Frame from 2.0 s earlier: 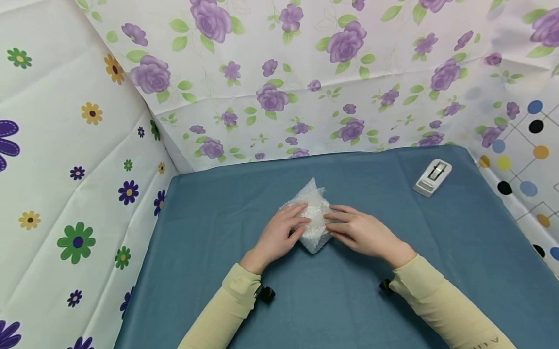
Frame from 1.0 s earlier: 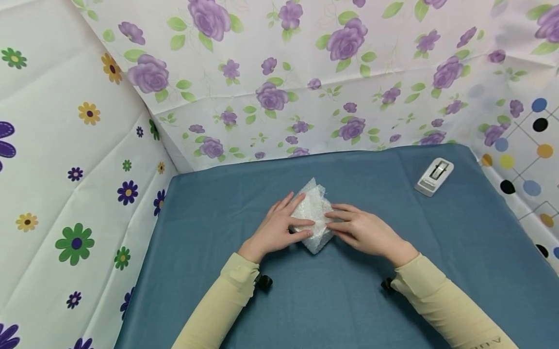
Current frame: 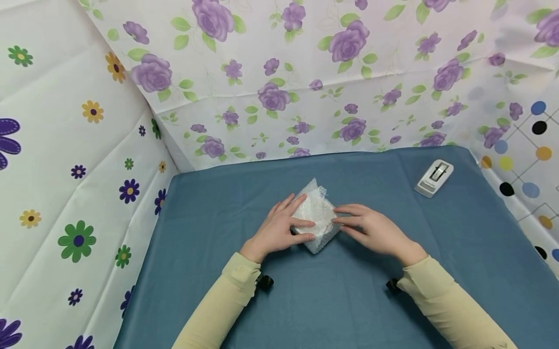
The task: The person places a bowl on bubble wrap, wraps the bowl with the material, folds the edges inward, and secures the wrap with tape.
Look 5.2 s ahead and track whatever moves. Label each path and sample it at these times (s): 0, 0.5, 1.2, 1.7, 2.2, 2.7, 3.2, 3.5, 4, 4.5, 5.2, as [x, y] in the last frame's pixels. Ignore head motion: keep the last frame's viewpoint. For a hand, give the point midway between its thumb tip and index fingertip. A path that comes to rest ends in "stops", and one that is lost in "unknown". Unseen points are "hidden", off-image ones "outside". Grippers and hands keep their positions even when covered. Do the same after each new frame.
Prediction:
right hand: [333, 225] [383, 187] [430, 176] [421, 182] [419, 181] [419, 181] [423, 178] [426, 179] [428, 178] [428, 181] [425, 183]

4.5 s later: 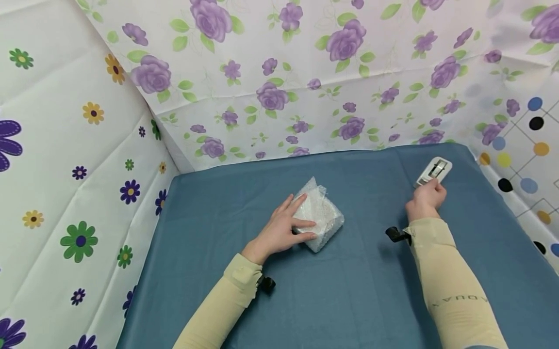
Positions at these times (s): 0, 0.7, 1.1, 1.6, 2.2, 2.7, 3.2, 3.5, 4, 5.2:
piece of clear tape: hidden hidden hidden [426, 185] [424, 188] [405, 189] [336, 204] [324, 206] [321, 208] [323, 211]
right hand: [427, 178] [424, 180] [421, 182] [416, 188] [415, 189] [395, 191] [335, 205] [325, 210] [319, 211] [323, 217]

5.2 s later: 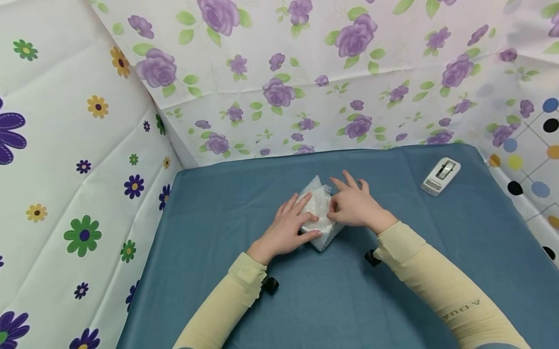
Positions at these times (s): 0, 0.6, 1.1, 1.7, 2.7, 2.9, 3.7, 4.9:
right hand: [327, 216] [328, 213] [328, 207] [332, 206] [325, 203] stops

